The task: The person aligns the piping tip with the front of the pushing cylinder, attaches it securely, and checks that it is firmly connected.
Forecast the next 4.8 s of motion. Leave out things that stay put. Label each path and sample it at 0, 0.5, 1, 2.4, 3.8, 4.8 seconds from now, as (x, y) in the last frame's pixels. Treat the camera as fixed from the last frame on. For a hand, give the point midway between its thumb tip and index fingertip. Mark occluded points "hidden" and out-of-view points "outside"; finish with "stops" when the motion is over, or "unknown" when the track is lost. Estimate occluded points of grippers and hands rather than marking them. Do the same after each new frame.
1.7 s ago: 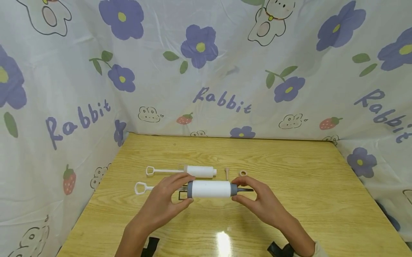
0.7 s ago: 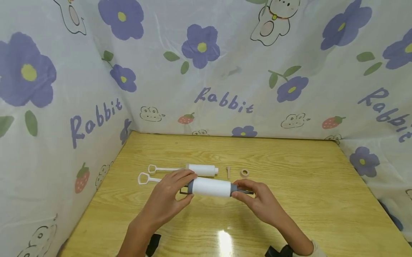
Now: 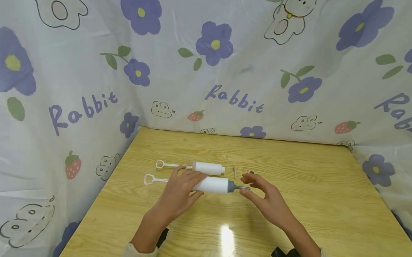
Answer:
white piping cylinder with grey collar: (209, 185) (203, 200) (203, 198) (203, 203) stops
grey piping tip with cap: (235, 187) (224, 198) (224, 199) (224, 205) stops
left hand: (200, 185) (192, 196) (193, 195) (229, 163) (233, 175) (230, 166)
right hand: (235, 181) (243, 185) (244, 184) (260, 169) (243, 175) (247, 169)

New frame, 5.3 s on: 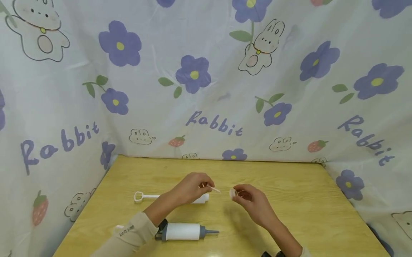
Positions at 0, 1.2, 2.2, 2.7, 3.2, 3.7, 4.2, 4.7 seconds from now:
slender beige piping tip: (214, 188) (208, 193) (204, 200) (206, 203) (207, 204) (210, 206) (214, 206) (216, 206)
beige coupler ring: (232, 193) (233, 197) (230, 200) (227, 204) (225, 205) (221, 205) stops
left hand: (208, 188) (201, 193) (198, 200) (199, 204) (201, 204) (206, 206) (209, 208) (210, 207)
right hand: (226, 191) (227, 194) (223, 197) (220, 201) (218, 203) stops

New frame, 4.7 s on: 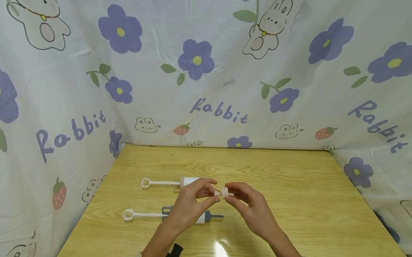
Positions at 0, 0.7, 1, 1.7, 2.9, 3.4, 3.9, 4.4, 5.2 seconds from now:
slender beige piping tip: (220, 193) (225, 194) (228, 195) (228, 196) (231, 196) (234, 196) stops
left hand: (213, 194) (215, 195) (216, 196) (217, 198) (215, 197) (214, 192) (209, 188) (200, 182) (191, 179)

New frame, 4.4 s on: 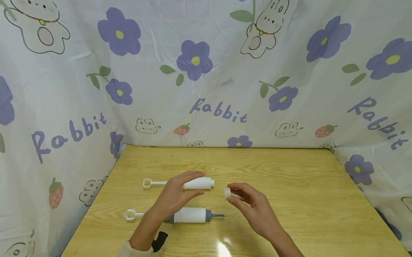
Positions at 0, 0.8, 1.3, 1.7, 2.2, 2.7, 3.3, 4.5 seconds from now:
left hand: (200, 182) (191, 178) (189, 177) (188, 176) (185, 175) (183, 175) (181, 178) (180, 178)

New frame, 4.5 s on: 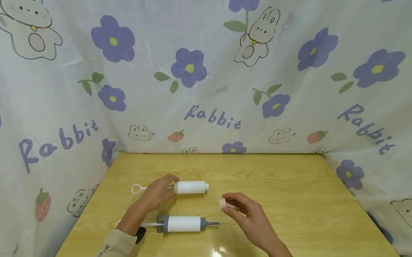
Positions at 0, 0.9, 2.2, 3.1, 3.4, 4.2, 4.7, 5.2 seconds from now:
white piping cylinder with beige collar: (190, 187) (193, 184) (189, 188) (191, 190) (192, 190) (194, 194) (195, 196) (197, 195)
slender beige piping tip: (230, 206) (233, 204) (232, 196) (234, 195) (235, 195) (237, 196) stops
beige coupler ring: (223, 204) (227, 202) (226, 193) (228, 192) (228, 192) (231, 193) stops
left hand: (174, 185) (176, 185) (172, 188) (173, 191) (173, 191) (175, 195) stops
right hand: (216, 200) (219, 199) (219, 191) (221, 190) (221, 190) (224, 190) stops

